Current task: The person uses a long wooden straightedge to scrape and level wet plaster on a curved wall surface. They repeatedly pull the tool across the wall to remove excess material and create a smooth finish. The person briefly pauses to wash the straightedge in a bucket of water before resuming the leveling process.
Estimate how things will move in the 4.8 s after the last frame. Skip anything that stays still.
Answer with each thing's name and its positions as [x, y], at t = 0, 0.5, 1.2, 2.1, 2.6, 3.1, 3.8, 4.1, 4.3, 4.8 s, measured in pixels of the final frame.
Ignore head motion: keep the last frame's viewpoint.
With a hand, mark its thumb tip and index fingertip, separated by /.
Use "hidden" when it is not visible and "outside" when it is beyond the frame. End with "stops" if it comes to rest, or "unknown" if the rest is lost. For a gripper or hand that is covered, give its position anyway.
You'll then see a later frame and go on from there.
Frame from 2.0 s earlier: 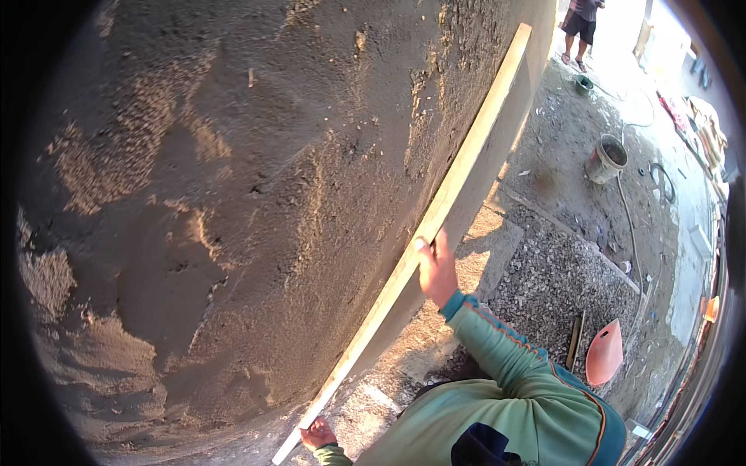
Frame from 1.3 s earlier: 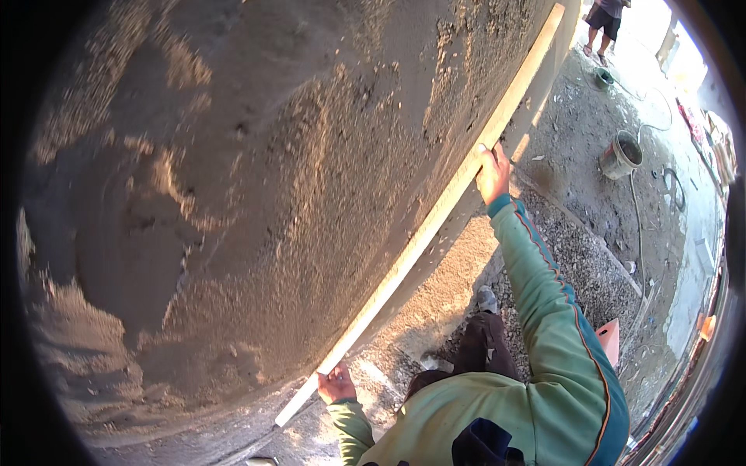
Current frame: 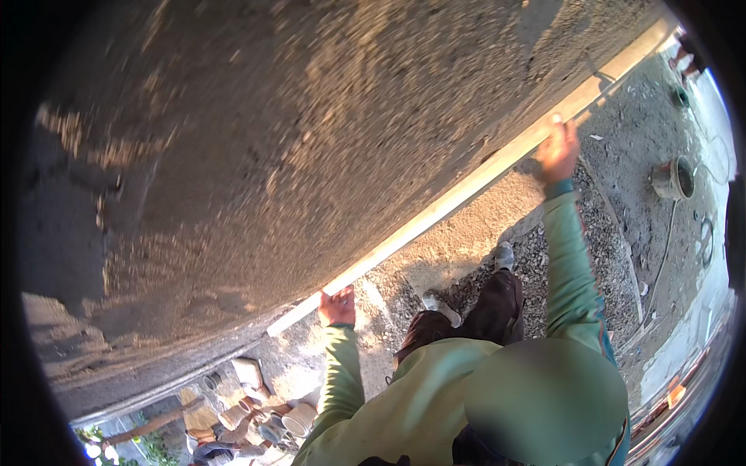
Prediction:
long wooden straightedge: [428, 218] [420, 223] [424, 186] [374, 205] [315, 133] [309, 265] [257, 126] [306, 281] [332, 309] [338, 352]
left hand: [319, 291]/[332, 285] [316, 292]/[330, 290] [292, 307]/[307, 294] [253, 324]/[261, 314] [235, 327]/[259, 295] [250, 333]/[266, 323] [191, 341]/[220, 302] [261, 328]/[272, 322] [268, 351]/[273, 333] [303, 379]/[296, 362]
right hand: [550, 124]/[549, 119] [557, 114]/[553, 105] [618, 48]/[619, 34] [412, 196]/[465, 157] unknown

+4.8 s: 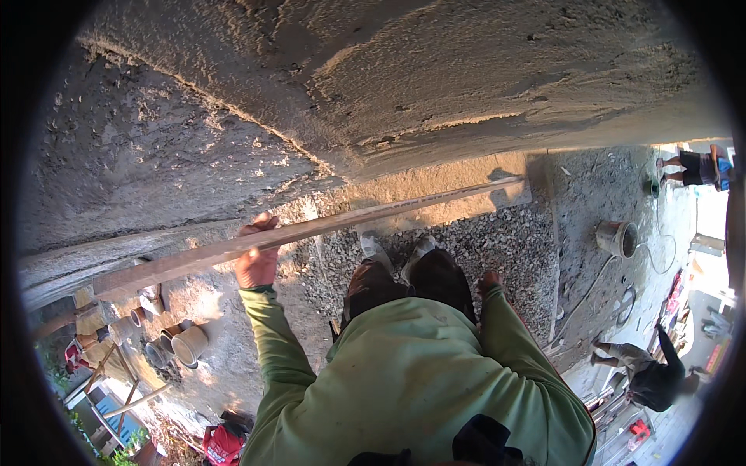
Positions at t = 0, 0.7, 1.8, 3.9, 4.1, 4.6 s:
long wooden straightedge: [315, 227] [419, 242] [435, 283] [423, 149] [435, 147] [448, 142]
left hand: [256, 252]/[254, 228] [359, 273]/[346, 234] [406, 329]/[383, 281] [336, 178]/[343, 178] [333, 178]/[339, 178] [317, 181]/[317, 178]
right hand: [478, 269]/[478, 272] [461, 260]/[464, 257] [450, 274]/[449, 269] [541, 132]/[537, 131] [540, 135]/[544, 132] [520, 134]/[541, 137]

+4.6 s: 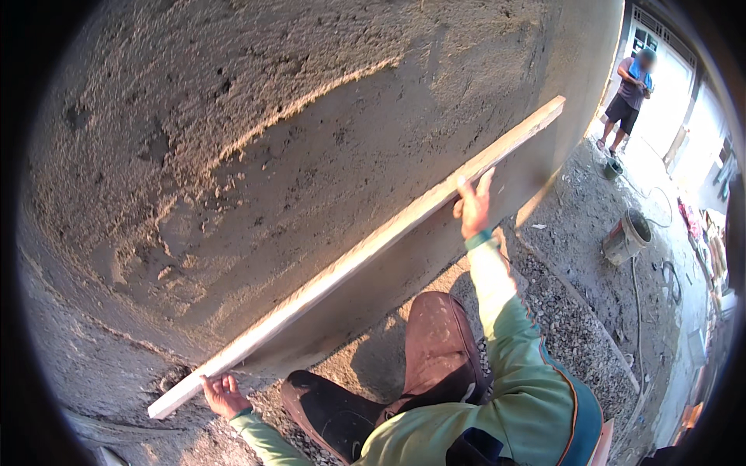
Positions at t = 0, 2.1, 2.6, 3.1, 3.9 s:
long wooden straightedge: [356, 259] [326, 232] [321, 256] [318, 239] [320, 269]
left hand: [201, 379]/[207, 376] [217, 330]/[231, 327] [215, 342]/[230, 342] [212, 331]/[225, 333] [177, 374]/[192, 374]
right hand: [460, 183]/[490, 173] [534, 105]/[537, 85] [519, 122]/[523, 101] [523, 121]/[525, 94] [464, 175]/[488, 163]

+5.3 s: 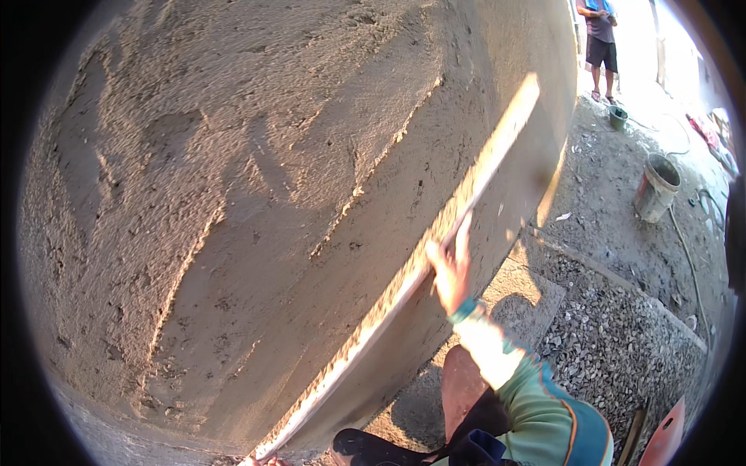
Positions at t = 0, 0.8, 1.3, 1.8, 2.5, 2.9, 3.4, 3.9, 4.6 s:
long wooden straightedge: [379, 316] [386, 330] [416, 254] [409, 265] [389, 351] [403, 396] [392, 398] [369, 403] [348, 329]
left hand: [250, 456]/[260, 450] [262, 453]/[275, 450] [296, 420]/[314, 412] [286, 431]/[303, 426] [260, 458]/[273, 456] [285, 464]/[297, 462] outside [273, 465]/[277, 459] [263, 436]/[280, 426]
right hand: [431, 245]/[473, 213] [433, 265]/[467, 245] [489, 125]/[507, 113] [469, 158]/[495, 131] [440, 291]/[467, 273] [449, 300]/[467, 294] [470, 297]/[474, 302] [481, 282]/[470, 283] [500, 74]/[501, 67]

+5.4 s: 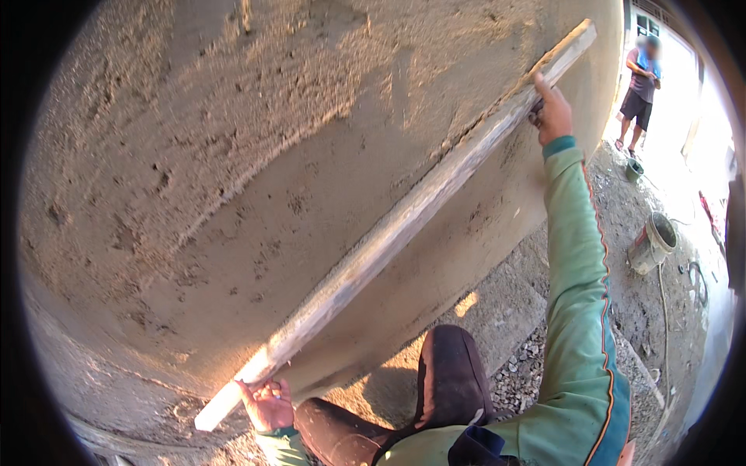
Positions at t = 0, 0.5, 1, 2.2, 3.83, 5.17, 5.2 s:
long wooden straightedge: [408, 217] [393, 209] [393, 222] [436, 178] [420, 140] [438, 98] [442, 106]
left hand: [235, 383]/[254, 378] [197, 392]/[214, 385] [188, 397]/[203, 390] [236, 378]/[259, 370] [243, 361]/[269, 352] [253, 361]/[274, 347] [259, 356]/[280, 342]
right hand: [539, 74]/[533, 84] [514, 102]/[517, 99] [505, 126]/[500, 120] [539, 73]/[536, 76] outside/[538, 4] outside outside

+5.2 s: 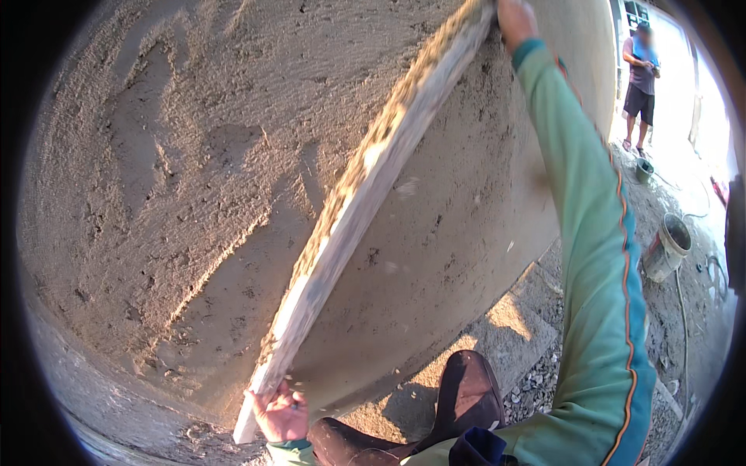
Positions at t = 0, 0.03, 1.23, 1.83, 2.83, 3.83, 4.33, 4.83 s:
long wooden straightedge: [367, 175] [368, 185] [380, 209] [401, 297] [343, 287] [303, 296] [341, 307] [335, 233]
left hand: [248, 396]/[267, 386] [252, 393]/[271, 382] [251, 410]/[266, 400] [229, 424]/[244, 422] [247, 407]/[270, 400] [217, 409]/[234, 402] [212, 437]/[224, 435] [240, 402]/[256, 391]
right hand: outside outside [501, 28]/[505, 28] [502, 197]/[510, 189] [508, 42]/[516, 69] [493, 47]/[494, 36] [400, 230]/[451, 199] [473, 4]/[488, 10]

